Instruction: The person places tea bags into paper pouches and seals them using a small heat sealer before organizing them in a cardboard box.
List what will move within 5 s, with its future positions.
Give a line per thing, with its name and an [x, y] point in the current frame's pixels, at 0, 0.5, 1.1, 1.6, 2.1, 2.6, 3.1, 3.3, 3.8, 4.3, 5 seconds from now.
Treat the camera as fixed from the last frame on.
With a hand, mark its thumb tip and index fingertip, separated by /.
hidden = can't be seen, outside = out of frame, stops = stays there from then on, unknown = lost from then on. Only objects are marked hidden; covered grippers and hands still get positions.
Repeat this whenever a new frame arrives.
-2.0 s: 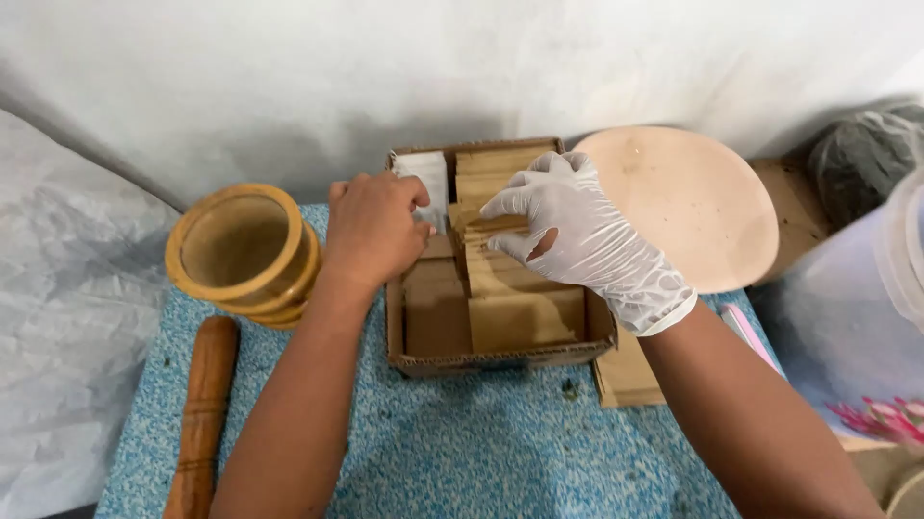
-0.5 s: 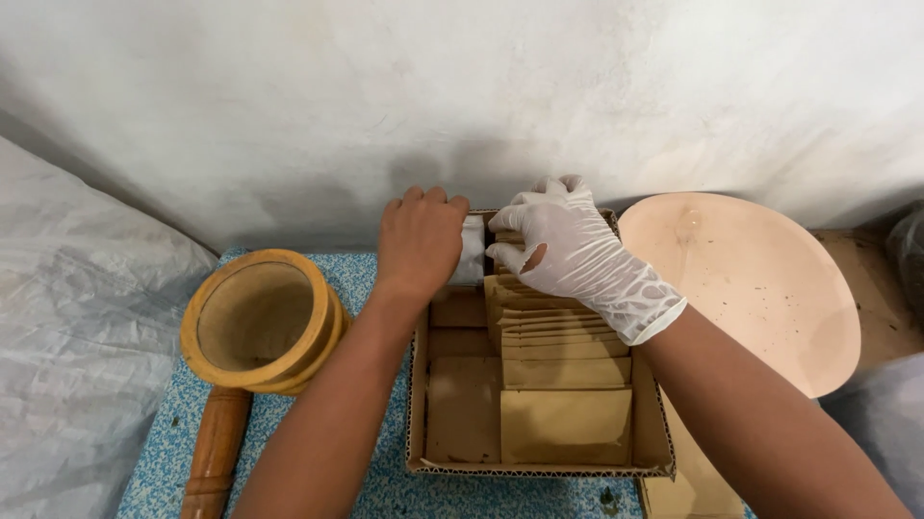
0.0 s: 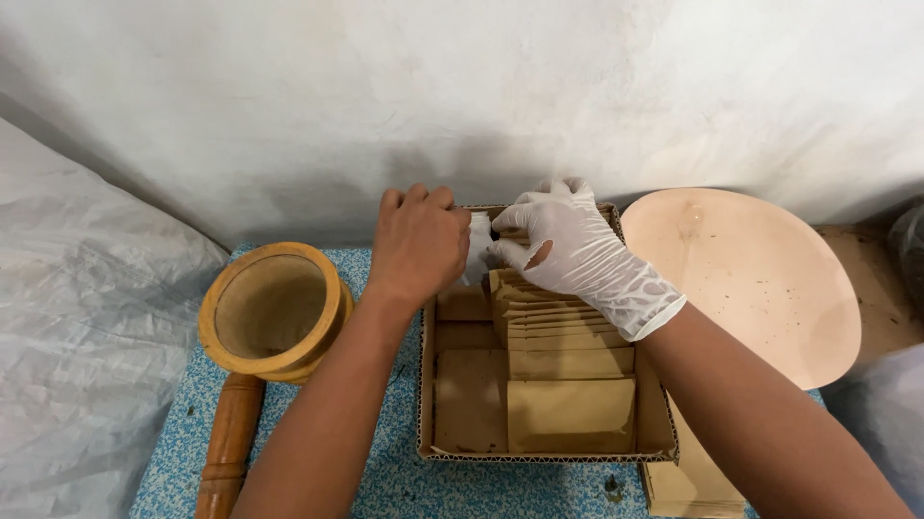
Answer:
white tea bag: hidden [471, 230] [471, 220] [535, 306] [581, 426] [562, 419] [540, 421] [550, 425] [554, 414] [544, 398] [554, 419]
left hand: [463, 226]/[456, 237] [448, 204]/[450, 218] [457, 226]/[454, 159] [509, 303]/[502, 238] [567, 410]/[555, 358] [537, 411]/[534, 370] [519, 409]/[524, 393] [517, 427]/[515, 399] [516, 400]/[517, 392] [505, 389]/[500, 349] [525, 409]/[504, 376]
right hand: [499, 248]/[500, 234] [498, 239]/[489, 205] [480, 205]/[480, 170] [554, 286]/[559, 237] [598, 411]/[599, 366] [593, 391]/[580, 360] [576, 390]/[567, 371] [572, 400]/[562, 379] [575, 410]/[575, 366] [576, 372]/[582, 344] [576, 385]/[596, 349]

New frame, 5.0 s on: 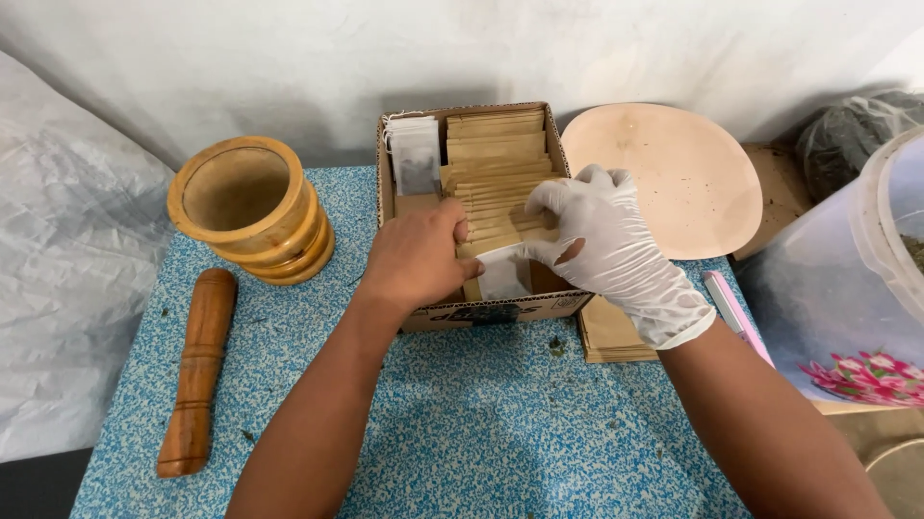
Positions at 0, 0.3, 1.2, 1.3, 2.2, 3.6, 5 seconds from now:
white tea bag: [502, 274] [504, 272] [508, 201] [507, 200] hidden [527, 216] [500, 218]
pink heat sealer: [738, 320] [738, 320] [738, 320] [738, 320] hidden [741, 303] [528, 164]
left hand: [478, 269]/[458, 244] [484, 269]/[478, 249] [484, 210]/[471, 176] [481, 215]/[470, 180] [596, 209]/[601, 187] [817, 260]/[736, 226] [472, 186]/[471, 185]
right hand: [523, 253]/[538, 220] [522, 256]/[531, 237] [524, 200]/[522, 160] [523, 201]/[521, 159] [622, 227]/[623, 177] [711, 297]/[722, 282] [516, 183]/[525, 138]

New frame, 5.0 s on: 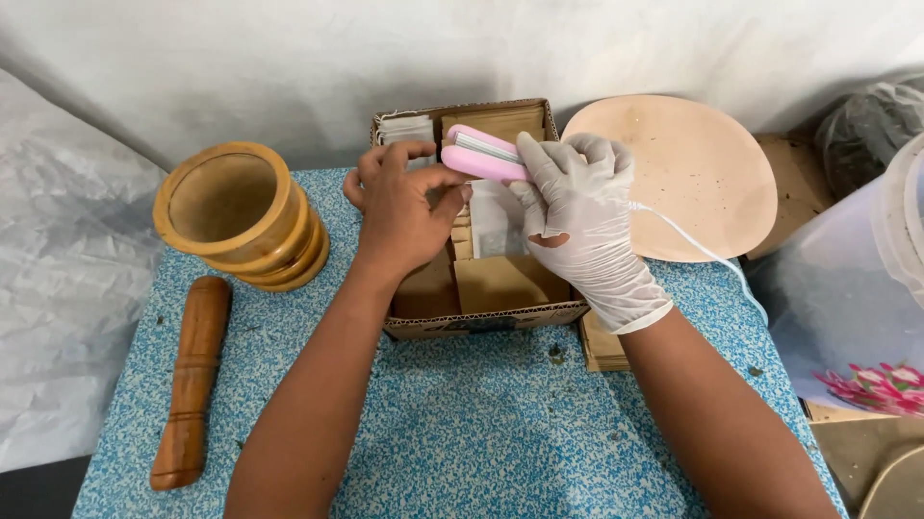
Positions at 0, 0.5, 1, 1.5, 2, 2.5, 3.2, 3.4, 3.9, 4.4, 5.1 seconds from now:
white tea bag: [494, 221] [473, 202] [469, 188] [474, 193] [473, 193] [473, 194] [469, 197] [467, 200] [459, 202] stops
pink heat sealer: [520, 166] [528, 164] [527, 172] [521, 172] [519, 174] [520, 173] [516, 177] [511, 182] stops
left hand: [465, 188]/[463, 187] [442, 164]/[443, 176] [447, 170]/[433, 155] [454, 181]/[446, 190] [456, 180]/[444, 189] [455, 179]/[446, 189] [471, 194]/[448, 139] [469, 193]/[455, 157] [463, 191]/[453, 164] [464, 181]/[456, 146] [457, 178]/[454, 161]
right hand: [509, 185]/[517, 138] [518, 176]/[526, 143] [514, 179]/[522, 154] [512, 184]/[519, 148] [507, 187]/[514, 150] [505, 185]/[514, 150] [502, 194]/[507, 156] [499, 197]/[500, 159] [493, 201]/[510, 165] [494, 198]/[519, 176] [486, 203]/[512, 163]

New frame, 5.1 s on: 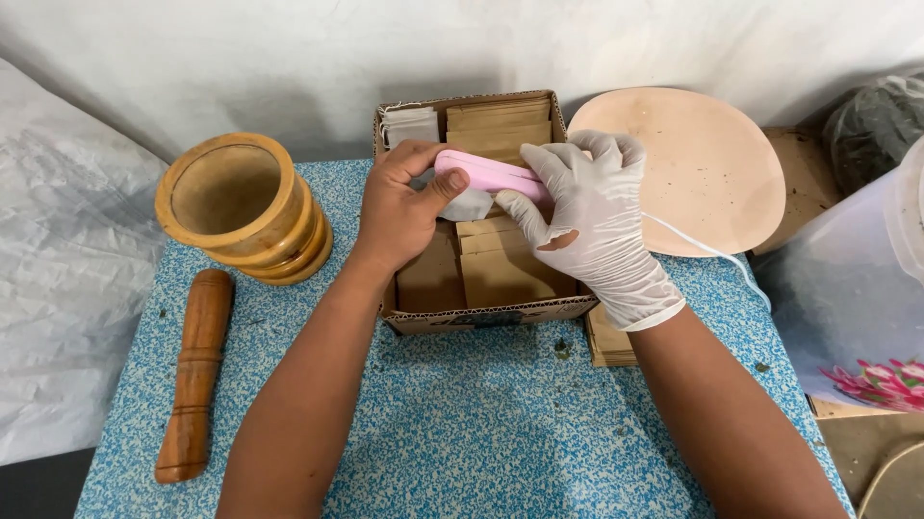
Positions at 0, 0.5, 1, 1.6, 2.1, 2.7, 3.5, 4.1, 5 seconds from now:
left hand: [466, 172]/[462, 155] [465, 172]/[461, 155] [466, 173]/[462, 154] [465, 174]/[461, 154] [466, 173]/[462, 154] [468, 172]/[462, 153] [466, 173]/[462, 155] [467, 173]/[461, 153] [478, 187]/[473, 150]
right hand: [495, 198]/[522, 158] [497, 201]/[517, 128] [495, 201]/[517, 141] [495, 199]/[519, 143] [495, 198]/[518, 143] [494, 198]/[520, 142] [496, 198]/[520, 142] [495, 198]/[519, 142] [503, 208]/[538, 166]

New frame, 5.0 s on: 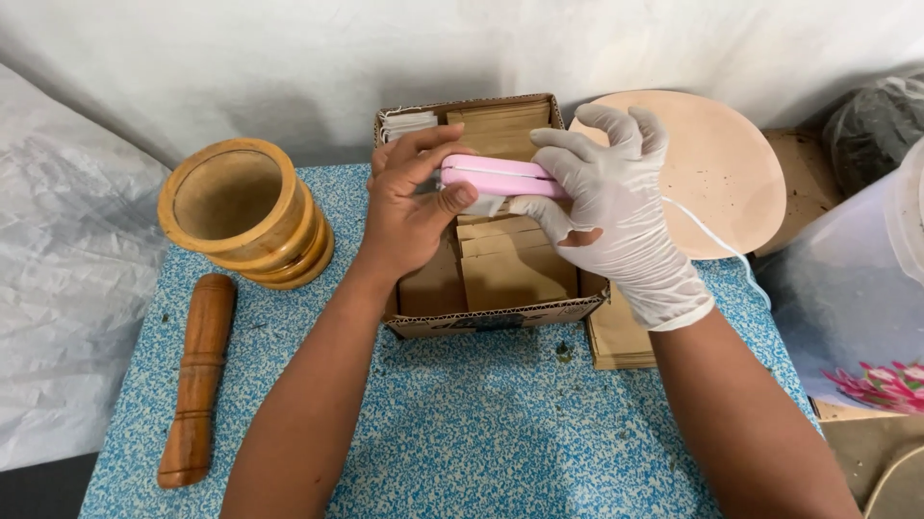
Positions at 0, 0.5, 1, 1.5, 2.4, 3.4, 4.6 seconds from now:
white tea bag: [479, 200] [496, 199] [498, 191] [498, 194] [498, 197] [506, 205] [506, 205]
pink heat sealer: [537, 180] [556, 177] [566, 151] [573, 155] [575, 161] [791, 265] [819, 332]
brown paper pouch: [622, 324] [622, 324] [622, 324] [622, 324] [622, 324] [622, 324] [690, 334]
left hand: [478, 191]/[473, 154] [474, 179]/[476, 152] [475, 184]/[464, 134] [479, 185]/[475, 164] [498, 227]/[477, 221] [692, 243]/[715, 187] [693, 324]/[691, 301]
right hand: [503, 211]/[538, 170] [537, 192]/[563, 179] [537, 179]/[571, 115] [547, 182]/[574, 120] [558, 185]/[582, 166] [727, 279]/[774, 218] [717, 336]/[761, 299]

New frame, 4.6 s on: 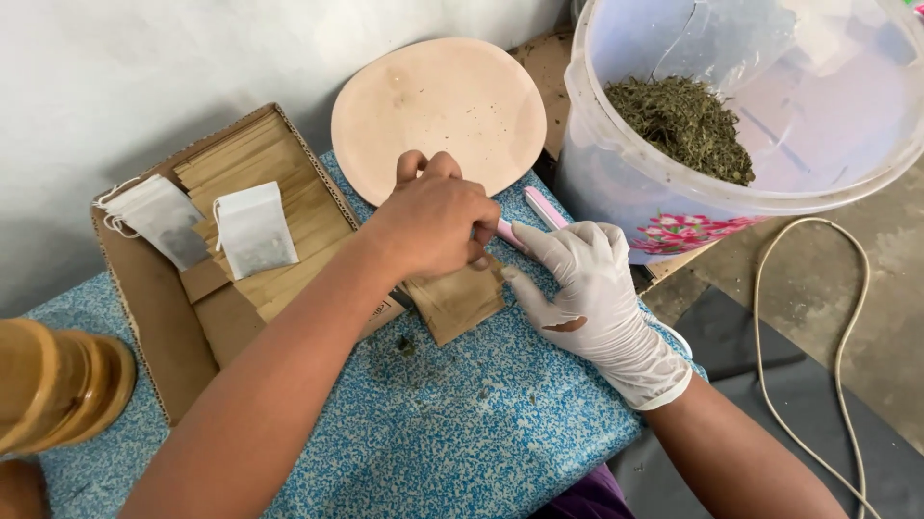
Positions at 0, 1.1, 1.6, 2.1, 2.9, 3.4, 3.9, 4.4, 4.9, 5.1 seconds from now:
pink heat sealer: [552, 235] [481, 282] stops
brown paper pouch: [455, 290] [81, 188] [163, 235] [196, 234] [184, 249] [190, 245] [174, 247] [183, 229] [180, 221] [183, 216]
left hand: [488, 266]/[475, 246] [17, 242]/outside [237, 297]/[61, 181] [250, 271]/[113, 188] [228, 263]/[132, 217] [224, 265]/[133, 226] [225, 261]/[106, 207] [242, 262]/[88, 187] [246, 272]/[98, 196] [248, 270]/[114, 203]
right hand: [504, 270]/[510, 223] [119, 239]/[132, 220] [153, 233]/[146, 234] [172, 232]/[151, 184] [159, 227]/[86, 146] [165, 213]/[137, 157] [179, 219]/[57, 165] [143, 223]/[113, 143] [150, 202]/[131, 133] [149, 196]/[135, 138]

